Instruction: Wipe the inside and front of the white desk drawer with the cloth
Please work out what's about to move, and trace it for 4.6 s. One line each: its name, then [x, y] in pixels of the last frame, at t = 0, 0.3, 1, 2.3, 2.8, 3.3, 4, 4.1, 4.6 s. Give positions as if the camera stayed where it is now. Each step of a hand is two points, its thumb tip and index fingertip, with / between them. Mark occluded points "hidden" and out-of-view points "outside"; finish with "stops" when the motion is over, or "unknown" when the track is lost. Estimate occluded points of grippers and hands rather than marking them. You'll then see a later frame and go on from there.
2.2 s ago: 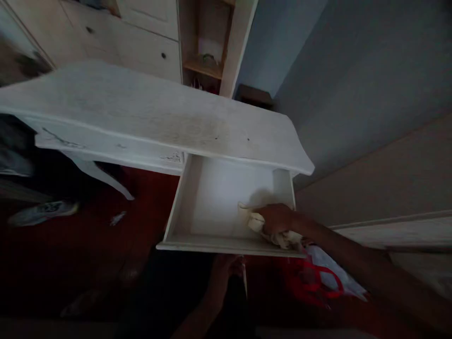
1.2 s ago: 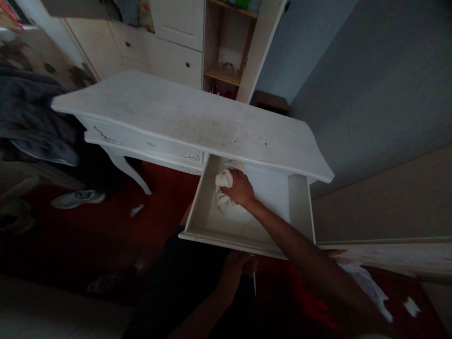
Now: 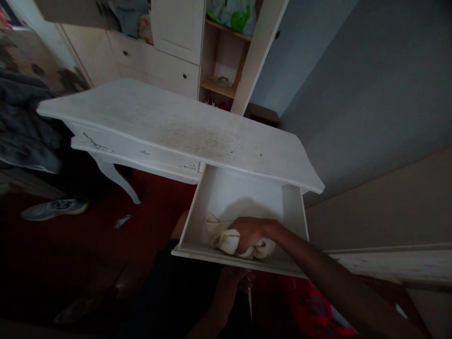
cream cleaning cloth: [233, 240] [267, 246] hidden [219, 229] [186, 267] [261, 271] [324, 229] [335, 210] [275, 154]
right hand: [239, 255]/[232, 248] [266, 248]/[259, 238] unknown

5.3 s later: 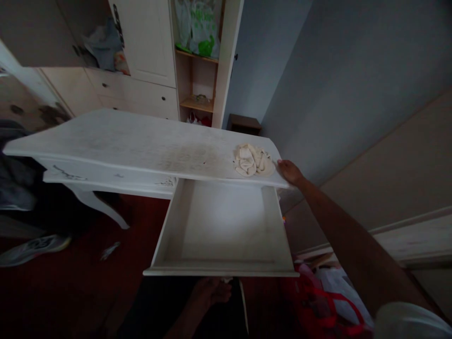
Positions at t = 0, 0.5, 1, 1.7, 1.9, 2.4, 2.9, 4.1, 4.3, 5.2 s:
white desk drawer: [223, 229] [225, 227] [226, 227] [230, 211] [230, 205] [227, 190] stops
left hand: [216, 276]/[223, 283] [219, 275]/[227, 281] [216, 273]/[229, 282] [227, 235]/[235, 247] [228, 222]/[235, 234] [224, 193]/[228, 203] [226, 185]/[226, 195] [178, 156]/[181, 155] [181, 144]/[182, 143] [168, 137]/[170, 140]
right hand: [277, 160]/[275, 167] [275, 165]/[277, 164] [275, 165]/[279, 167] [275, 165]/[278, 168] [275, 166]/[278, 168] [275, 166]/[277, 168] [276, 166]/[278, 165] [276, 166]/[279, 165] [275, 166]/[279, 165] [271, 150]/[273, 150]

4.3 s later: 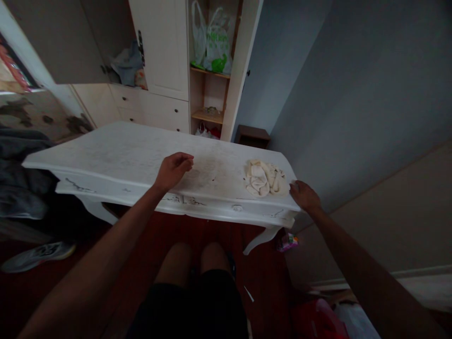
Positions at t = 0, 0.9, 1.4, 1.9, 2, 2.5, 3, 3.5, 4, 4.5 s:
cream cleaning cloth: [263, 178] [263, 178] [259, 181] [215, 212] [208, 208] [189, 211] [217, 217] [252, 221] [257, 222] [195, 210]
left hand: [192, 161]/[194, 160] [179, 153]/[181, 155] stops
right hand: [291, 185]/[294, 182] [287, 168]/[287, 167] [252, 179]/[256, 172] [217, 233]/[209, 214] [211, 228]/[202, 212] [194, 223]/[186, 208] [226, 232]/[218, 214] [269, 238]/[255, 221] [262, 222]/[269, 204] [200, 212]/[190, 202]

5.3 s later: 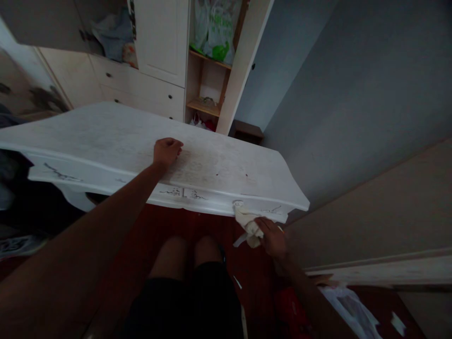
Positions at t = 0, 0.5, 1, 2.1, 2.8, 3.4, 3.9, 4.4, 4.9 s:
cream cleaning cloth: [251, 226] [305, 207] [242, 162] [245, 167] stops
white desk drawer: [237, 203] [237, 203] [237, 203] [237, 203] [237, 203] [237, 203] [237, 203] [238, 207] [242, 221]
right hand: [263, 235]/[253, 221] [319, 202]/[331, 191] [247, 158]/[252, 145] [309, 168]/[298, 180] unknown

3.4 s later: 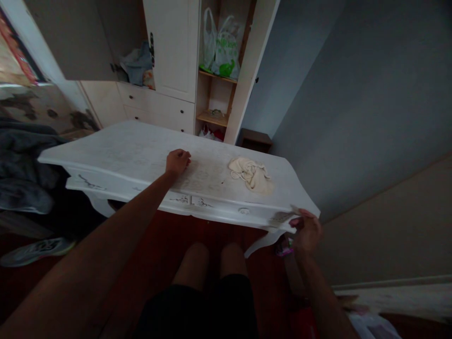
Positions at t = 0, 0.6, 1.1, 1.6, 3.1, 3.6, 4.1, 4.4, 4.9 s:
cream cleaning cloth: [251, 175] [251, 175] [251, 175] [251, 175] [251, 175] [253, 175] [250, 198] [216, 213] [212, 221]
white desk drawer: [244, 211] [243, 211] [243, 215] [246, 228] [238, 258] [240, 258] [241, 257] stops
left hand: [189, 155]/[190, 158] [188, 154]/[189, 157] [188, 153]/[190, 156] [188, 154]/[189, 157] [243, 169]/[226, 145] [269, 184]/[255, 156] [254, 208]/[258, 192] [217, 240]/[226, 220] [229, 219]/[225, 205]
right hand: [305, 211]/[300, 211] [245, 207]/[239, 213] [246, 216]/[241, 224] [248, 244]/[240, 257] [231, 301]/[229, 289] unknown

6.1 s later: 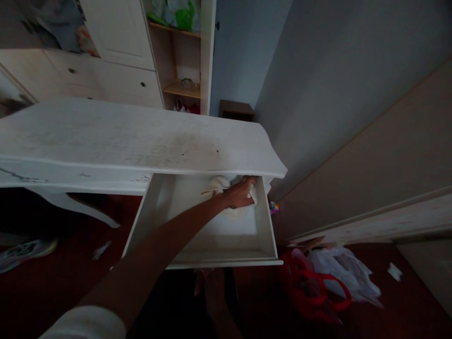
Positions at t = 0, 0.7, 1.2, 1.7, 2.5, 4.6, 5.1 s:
cream cleaning cloth: [231, 194] [232, 229] [183, 231] [172, 227] [186, 194] [249, 206] [250, 237]
white desk drawer: hidden [205, 219] [216, 222] [217, 225] [217, 224] [200, 222] [202, 221]
left hand: [252, 201]/[255, 185] [257, 251]/[259, 252] [192, 251]/[202, 249] [166, 236]/[183, 227] [193, 186]/[192, 177] [269, 200]/[275, 189] [269, 260]/[282, 262]

